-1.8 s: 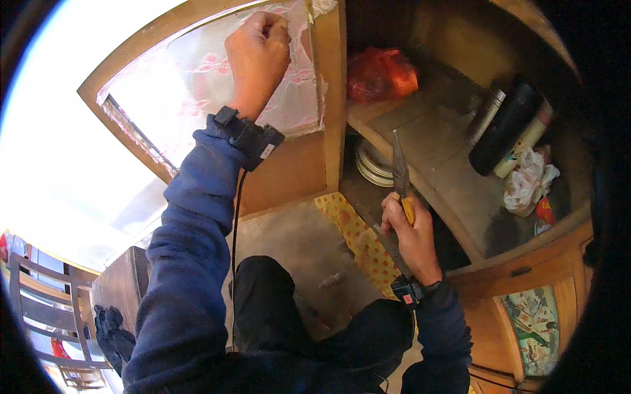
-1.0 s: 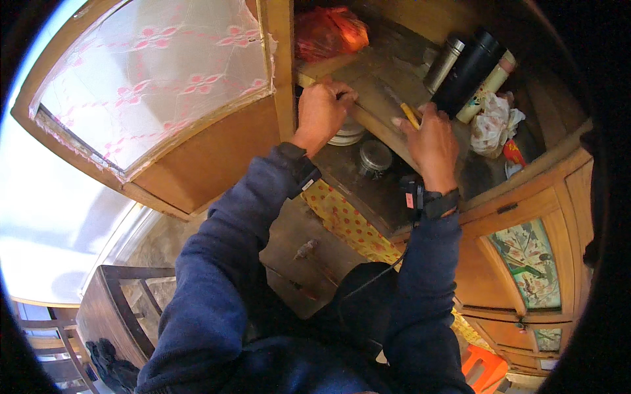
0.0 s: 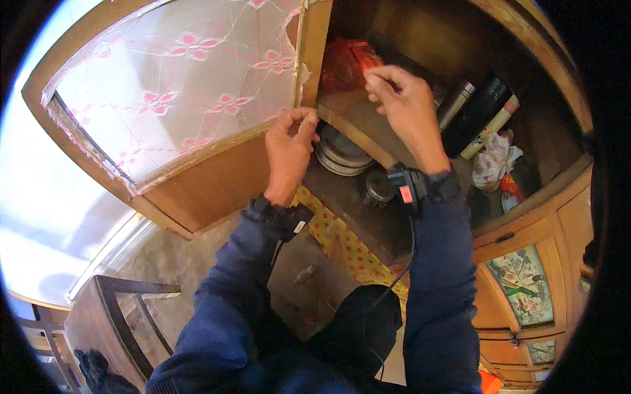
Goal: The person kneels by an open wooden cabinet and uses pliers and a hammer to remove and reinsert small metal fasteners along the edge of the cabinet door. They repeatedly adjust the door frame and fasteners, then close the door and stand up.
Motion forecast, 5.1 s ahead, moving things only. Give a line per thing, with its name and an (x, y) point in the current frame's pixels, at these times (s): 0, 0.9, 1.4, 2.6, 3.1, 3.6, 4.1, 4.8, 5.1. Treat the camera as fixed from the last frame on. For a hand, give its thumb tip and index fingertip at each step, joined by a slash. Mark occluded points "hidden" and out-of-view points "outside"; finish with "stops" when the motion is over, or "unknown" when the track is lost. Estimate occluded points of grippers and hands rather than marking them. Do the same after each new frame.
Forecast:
left hand: (313, 115)/(315, 116) (319, 111)/(312, 95) (302, 80)/(323, 80) (309, 70)/(314, 66) (308, 70)/(313, 66) (307, 78)/(312, 73) (310, 75)/(317, 72) (310, 88)/(314, 84) (310, 87)/(315, 82)
right hand: (372, 77)/(368, 76) (325, 0)/(329, 5) outside/(327, 5) (325, 10)/(326, 14) (319, 9)/(319, 14) (322, 11)/(324, 14) (327, 8)/(327, 12) (323, 24)/(324, 23) (324, 25)/(326, 27)

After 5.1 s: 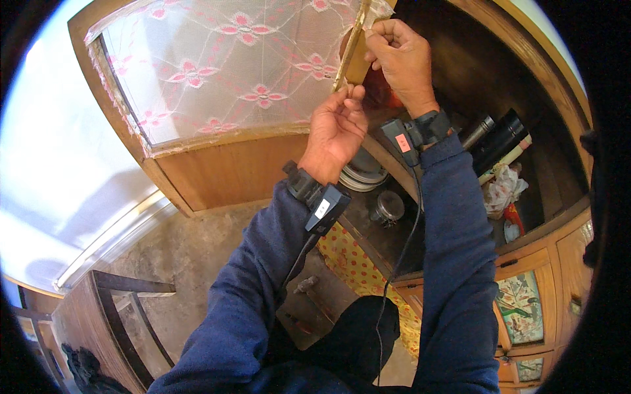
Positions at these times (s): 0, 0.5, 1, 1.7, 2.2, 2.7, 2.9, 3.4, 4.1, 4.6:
wooden cabinet door with floral mesh: (222, 102) (218, 90) (218, 87) (218, 87) (220, 91) stops
left hand: (341, 89)/(347, 86) (355, 50)/(345, 34) (354, 44)/(347, 27) (351, 38)/(342, 21) (358, 47)/(349, 25) (356, 45)/(348, 27) (356, 46)/(349, 28) (355, 46)/(349, 29) (361, 50)/(353, 33) (353, 43)/(345, 29)
right hand: (366, 33)/(366, 36) (366, 25)/(363, 28) (364, 23)/(360, 26) (356, 23)/(355, 22) (365, 34)/(366, 35) (372, 28)/(369, 30) (372, 29)/(369, 32) (372, 35)/(370, 36) (371, 31)/(371, 34) (367, 30)/(366, 31)

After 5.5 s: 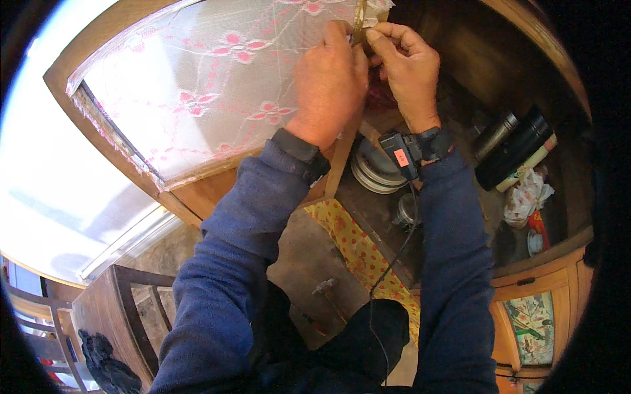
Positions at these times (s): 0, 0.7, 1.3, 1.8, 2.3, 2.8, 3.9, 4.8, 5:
left hand: (359, 48)/(346, 33) (361, 60)/(352, 39) (363, 60)/(348, 34) (364, 57)/(351, 39) (364, 57)/(351, 42) (367, 58)/(354, 41) (349, 46)/(337, 32) (358, 74)/(344, 56) (354, 72)/(340, 55)
right hand: (369, 33)/(369, 30) (373, 40)/(376, 37) (369, 46)/(373, 43) (373, 51)/(375, 47) (379, 44)/(377, 42) (368, 40)/(372, 38) (358, 24)/(357, 30) (366, 43)/(372, 41) (365, 40)/(373, 40)

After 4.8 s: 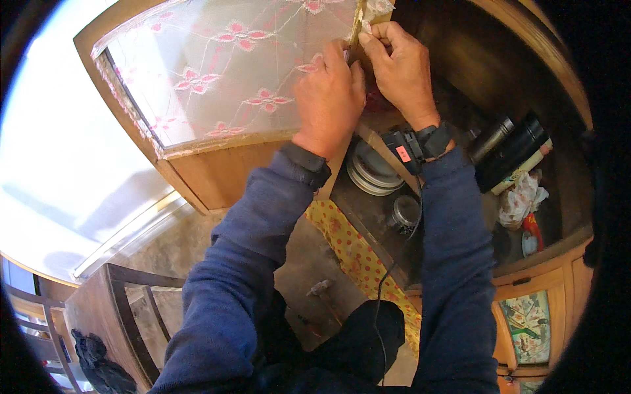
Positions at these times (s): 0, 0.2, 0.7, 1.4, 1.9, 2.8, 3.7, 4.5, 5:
left hand: (354, 64)/(342, 47) (351, 63)/(339, 47) (347, 57)/(336, 43) (319, 126)/(316, 140) (265, 133)/(280, 149) (258, 134)/(274, 149) (252, 131)/(271, 146) (251, 132)/(265, 145) (250, 133)/(265, 145)
right hand: (361, 36)/(368, 35) (361, 34)/(369, 35) (360, 27)/(359, 28) (362, 30)/(362, 32) (358, 32)/(368, 39) (367, 31)/(369, 38) (364, 39)/(371, 41) (354, 76)/(366, 77) (350, 86)/(357, 86)

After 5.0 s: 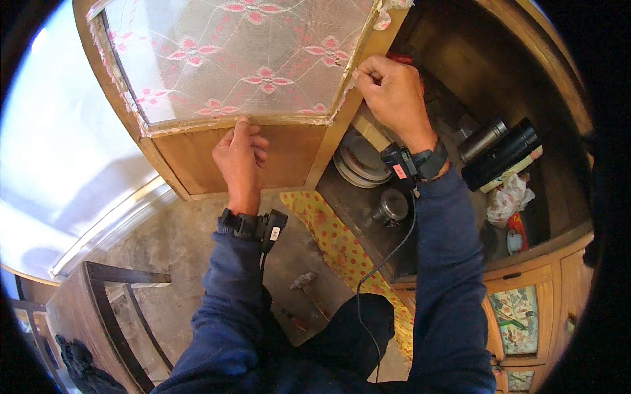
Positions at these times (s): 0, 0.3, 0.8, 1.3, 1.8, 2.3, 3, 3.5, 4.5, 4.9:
left hand: (243, 116)/(258, 130) (245, 111)/(259, 131) (246, 110)/(260, 136) (354, 100)/(339, 101) (365, 77)/(343, 80) (350, 77)/(340, 85) (352, 76)/(345, 80) (352, 81)/(345, 84) (344, 79)/(336, 82) (347, 80)/(339, 79)
right hand: (358, 74)/(364, 75) (361, 75)/(366, 80) (358, 80)/(363, 82) (378, 35)/(383, 34) (366, 24)/(376, 28) (367, 27)/(373, 33) (369, 28)/(372, 34) (369, 30)/(374, 35) (370, 22)/(380, 29) (371, 20)/(380, 30)

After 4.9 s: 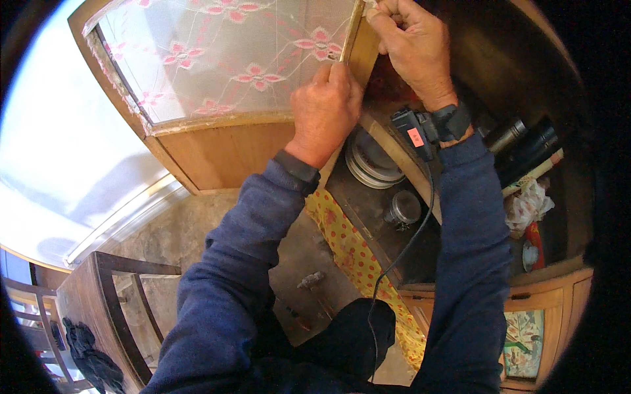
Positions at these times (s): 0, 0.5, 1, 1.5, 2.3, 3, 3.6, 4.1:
left hand: (350, 79)/(342, 79) (351, 85)/(342, 87) (357, 83)/(348, 85) (356, 86)/(346, 83) (353, 94)/(346, 90) stops
right hand: (374, 11)/(385, 23) (364, 22)/(371, 16) (364, 21)/(375, 20) (368, 31)/(376, 28) (362, 31)/(373, 31) (360, 32)/(372, 30) (370, 31)/(377, 32) (364, 28)/(371, 27)

